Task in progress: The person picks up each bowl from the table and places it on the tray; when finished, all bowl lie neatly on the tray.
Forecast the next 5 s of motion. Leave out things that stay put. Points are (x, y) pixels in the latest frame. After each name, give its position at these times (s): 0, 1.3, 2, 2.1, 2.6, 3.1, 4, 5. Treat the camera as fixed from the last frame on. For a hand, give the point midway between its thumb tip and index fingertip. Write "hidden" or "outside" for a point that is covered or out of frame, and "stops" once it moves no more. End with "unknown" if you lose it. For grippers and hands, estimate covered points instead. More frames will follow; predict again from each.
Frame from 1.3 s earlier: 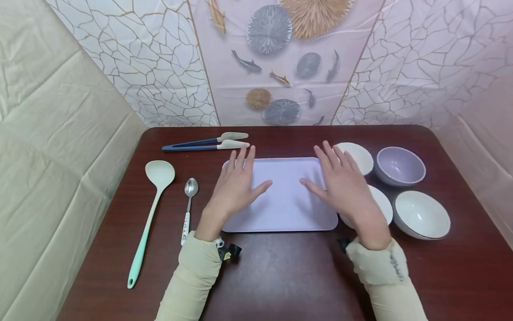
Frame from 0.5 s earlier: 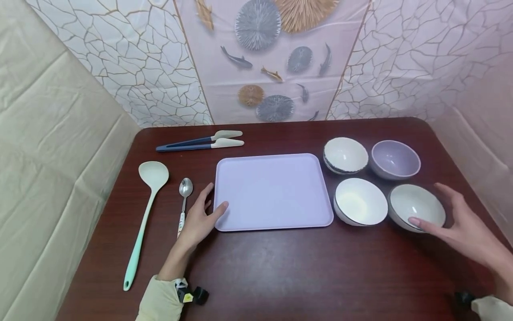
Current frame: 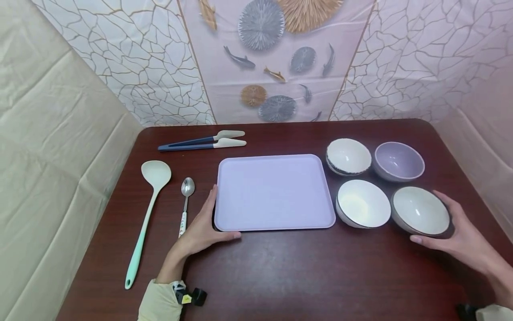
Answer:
pale greenish bowl with dark rim: (420, 211) (422, 211) (280, 187) (261, 179) (241, 165) (243, 166) stops
right hand: (428, 212) (430, 214) (292, 187) (273, 180) (252, 165) (252, 167) (370, 153) (406, 165)

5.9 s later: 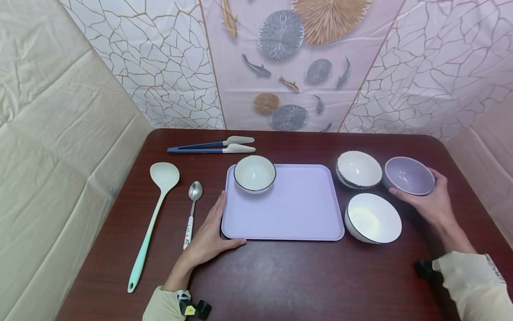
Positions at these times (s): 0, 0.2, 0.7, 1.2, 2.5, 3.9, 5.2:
purple bowl: (409, 177) (409, 175) (423, 179) (381, 178) (303, 171) (301, 174) (301, 174)
right hand: (414, 177) (414, 176) (428, 180) (387, 182) (311, 172) (379, 210) (382, 219)

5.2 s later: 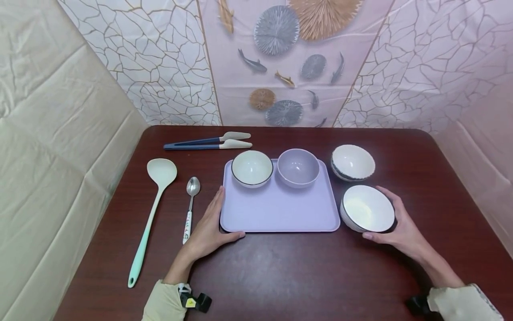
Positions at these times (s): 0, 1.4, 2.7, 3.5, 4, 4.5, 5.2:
white bowl with thin black rim: (367, 210) (344, 204) (258, 207) (253, 206) stops
right hand: (376, 210) (352, 205) (269, 207) (264, 206) (269, 206) (297, 206) (361, 177)

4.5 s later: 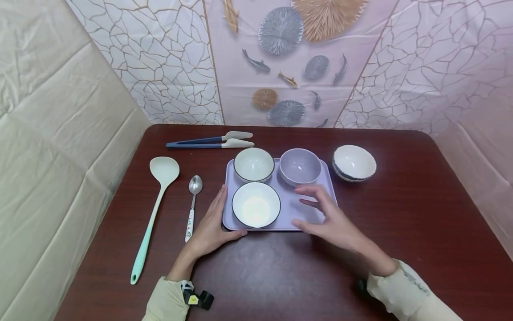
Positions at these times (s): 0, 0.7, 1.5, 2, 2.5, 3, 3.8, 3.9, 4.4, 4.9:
white scalloped bowl with patterned outside: (354, 164) (354, 164) (354, 163) (353, 163) (354, 164) (359, 169) (327, 205) (322, 207) (311, 210) (308, 211)
right hand: (300, 205) (363, 177) (367, 161) (362, 163) (361, 163) (366, 169) (335, 205) (330, 208) (319, 211) (317, 210)

